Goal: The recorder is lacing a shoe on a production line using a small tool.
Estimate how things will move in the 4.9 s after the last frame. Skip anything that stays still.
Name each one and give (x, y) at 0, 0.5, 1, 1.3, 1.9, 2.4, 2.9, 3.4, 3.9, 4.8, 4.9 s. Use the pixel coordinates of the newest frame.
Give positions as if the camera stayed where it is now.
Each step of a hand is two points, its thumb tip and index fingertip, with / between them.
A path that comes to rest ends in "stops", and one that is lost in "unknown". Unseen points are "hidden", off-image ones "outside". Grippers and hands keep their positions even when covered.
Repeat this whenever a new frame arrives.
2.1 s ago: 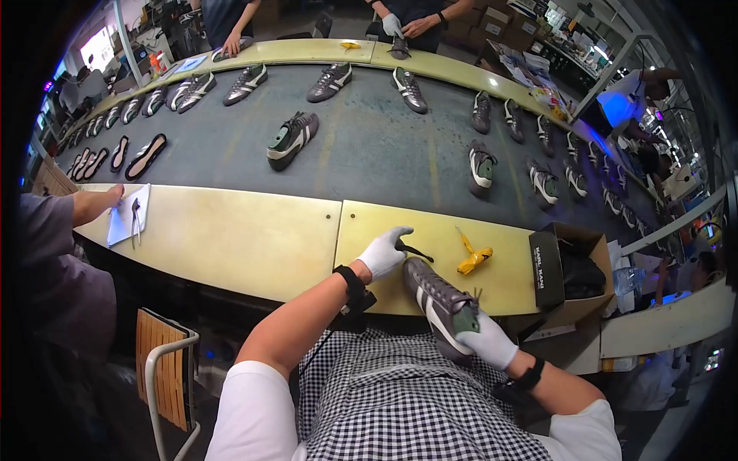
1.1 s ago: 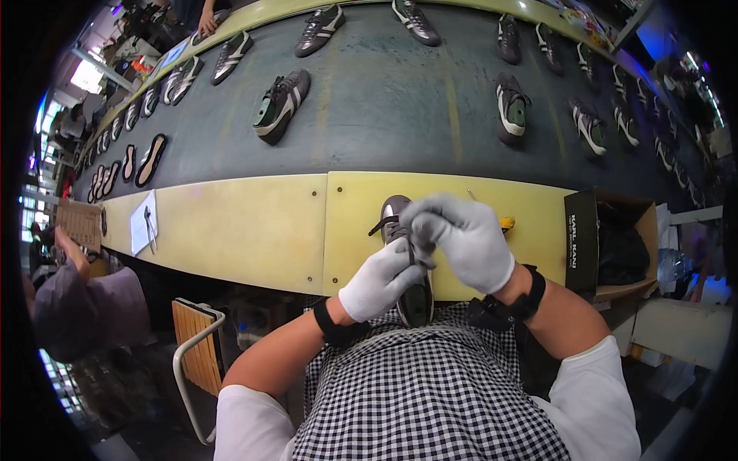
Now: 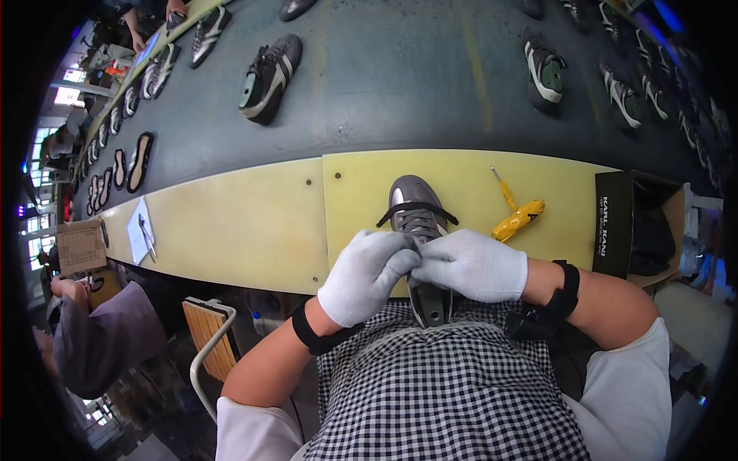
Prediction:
grey sneaker with white stripes: (420, 244) (424, 252) (423, 252) (420, 251) (417, 251) (417, 251) (412, 248) (411, 254) (423, 259) (442, 254) (461, 246)
left hand: (409, 254)/(410, 252) (406, 256)/(406, 245) (404, 270)/(391, 267) (369, 285)/(362, 260) (391, 269)/(389, 267) (387, 257)/(382, 256) (407, 265)/(395, 277) (378, 278)/(372, 275) (395, 308)/(408, 245) (371, 245)/(396, 213) (379, 229)/(392, 210)
right hand: (413, 277)/(415, 280) (426, 251)/(426, 251) (441, 257)/(430, 254) (469, 268)/(468, 271) (445, 272)/(446, 264) (431, 269)/(411, 270) (417, 270)/(406, 258) (452, 271)/(448, 266) (433, 320)/(436, 272) (492, 319)/(505, 261) (509, 291)/(492, 237)

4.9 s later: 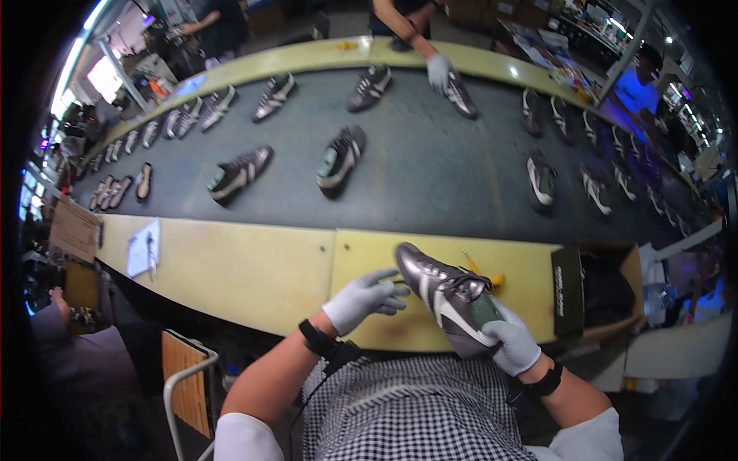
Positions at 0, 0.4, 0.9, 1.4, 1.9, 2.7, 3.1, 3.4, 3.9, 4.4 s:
grey sneaker with white stripes: (450, 300) (440, 203) (400, 247) (445, 348) (398, 317) (391, 311) (390, 311) (390, 311) (395, 309) (382, 312)
black curved strip: (411, 276) (411, 276) (412, 281) (413, 285) (405, 269) (377, 277) stops
left hand: (391, 284)/(398, 277) (369, 213)/(407, 218) (371, 239)/(401, 237) (391, 301)/(392, 269) (371, 301)/(380, 280) (381, 339)/(387, 318) (381, 338)/(386, 330) (381, 330)/(376, 319) (354, 271)/(362, 267) (384, 334)/(379, 320)
right hand: (486, 327)/(472, 294) (465, 268)/(481, 216) (433, 308)/(435, 263) (473, 386)/(465, 348) (409, 346)/(416, 316) (407, 275)/(406, 276) (427, 263)/(421, 269) (428, 266)/(423, 272) (379, 285)/(372, 288) (456, 263)/(455, 247)

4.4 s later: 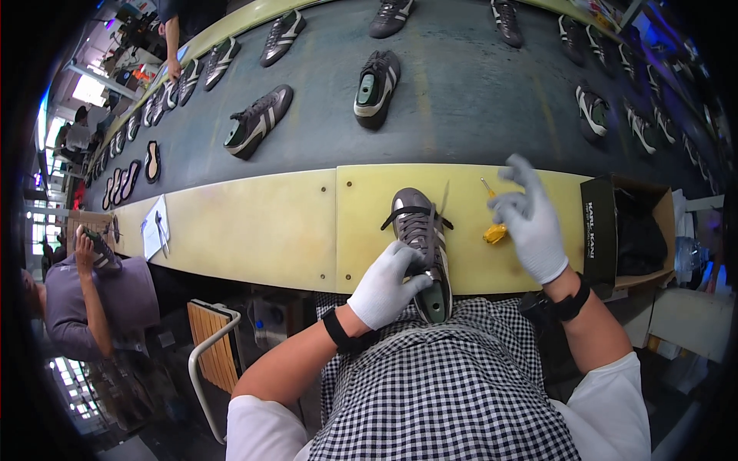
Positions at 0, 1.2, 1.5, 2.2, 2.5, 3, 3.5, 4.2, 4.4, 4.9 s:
grey sneaker with white stripes: (422, 254) (413, 251) (409, 247) (401, 250) (394, 252) (388, 242) (382, 238) (388, 240) (388, 237) (386, 233)
yellow-handled lacing tool: (498, 229) (498, 229) (498, 229) (498, 229) (498, 229) (468, 230) (418, 259) (427, 268) (423, 261) (428, 243)
left hand: (426, 278)/(420, 263) (408, 274)/(406, 265) (408, 276)/(408, 263) (387, 233)/(396, 239) (391, 274)/(406, 254) (425, 302)/(423, 304) (424, 320)/(409, 317) (421, 322)/(411, 320) (423, 322)/(412, 318) (424, 312)/(412, 309)
right hand: (506, 195)/(502, 176) (449, 238)/(439, 247) (387, 254)/(383, 256) (391, 273)/(386, 258) (406, 220)/(397, 237) (479, 241)/(468, 232) (420, 270)/(414, 258) (433, 275)/(419, 265) (427, 268)/(416, 260) (428, 264)/(413, 251)

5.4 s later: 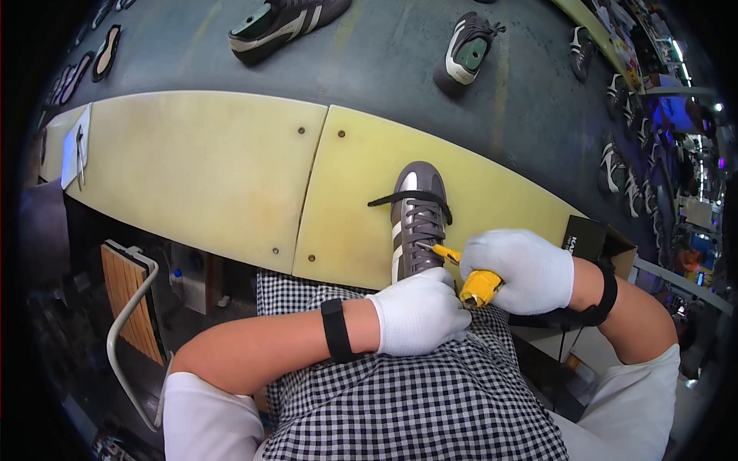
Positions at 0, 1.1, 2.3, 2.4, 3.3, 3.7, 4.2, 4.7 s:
grey sneaker with white stripes: (419, 228) (415, 226) (419, 233) (415, 232) (411, 231) (415, 227) (441, 233) (450, 219)
yellow-handled lacing tool: (476, 280) (478, 300) (487, 283) (493, 269) (488, 279) (489, 329) (471, 261) (471, 261)
left hand: (453, 332)/(444, 328) (448, 340)/(436, 338) (444, 338)/(433, 336) (440, 337)/(431, 336) (439, 336)/(432, 334) (435, 333)/(435, 331) (443, 250)/(440, 266) (456, 220)/(456, 229)
right hand: (487, 286)/(465, 278) (482, 307)/(473, 296) (493, 315)/(482, 292) (501, 308)/(487, 282) (500, 320)/(485, 296) (518, 338)/(489, 321) (449, 284)/(440, 264) (443, 249)/(421, 256)

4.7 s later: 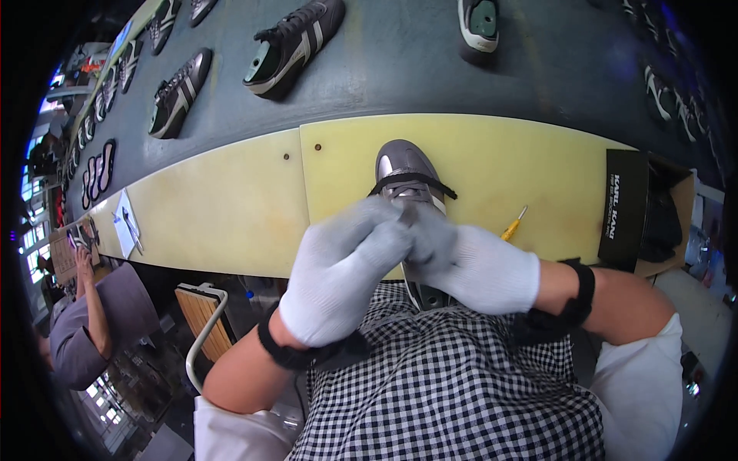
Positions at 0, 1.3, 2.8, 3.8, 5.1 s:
grey sneaker with white stripes: (413, 213) (433, 244) (427, 250) (449, 253) (529, 3)
left hand: (391, 226)/(410, 228) (374, 269)/(365, 220) (424, 254)/(420, 264) (424, 277)/(431, 229) (377, 223)/(385, 218)
right hand: (413, 248)/(402, 255) (471, 235)/(476, 198) (430, 264)/(415, 247) (455, 298)/(456, 251) (573, 37)/(593, 35)

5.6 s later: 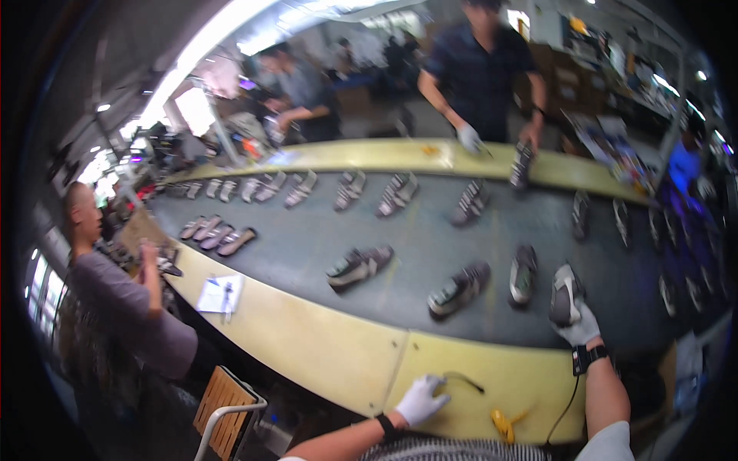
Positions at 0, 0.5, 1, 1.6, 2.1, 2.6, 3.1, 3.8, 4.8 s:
grey sneaker with white stripes: (565, 296) (486, 443) (417, 427) (452, 407) (461, 403) (457, 402) (454, 404) stops
left hand: (447, 397)/(443, 381) (475, 381)/(480, 361) (451, 384)/(459, 371) (451, 416)/(455, 405) (444, 413)/(447, 408) (445, 411)/(447, 408) (442, 415)/(442, 409) (442, 414)/(440, 414) (443, 405)/(443, 400)
right hand: (575, 299)/(564, 295) outside/(511, 442) (464, 431)/(481, 396) (464, 411)/(460, 405) (467, 409)/(463, 401) (464, 408)/(465, 403) (458, 409)/(459, 404) (461, 411)/(464, 408) (452, 408)/(455, 403)

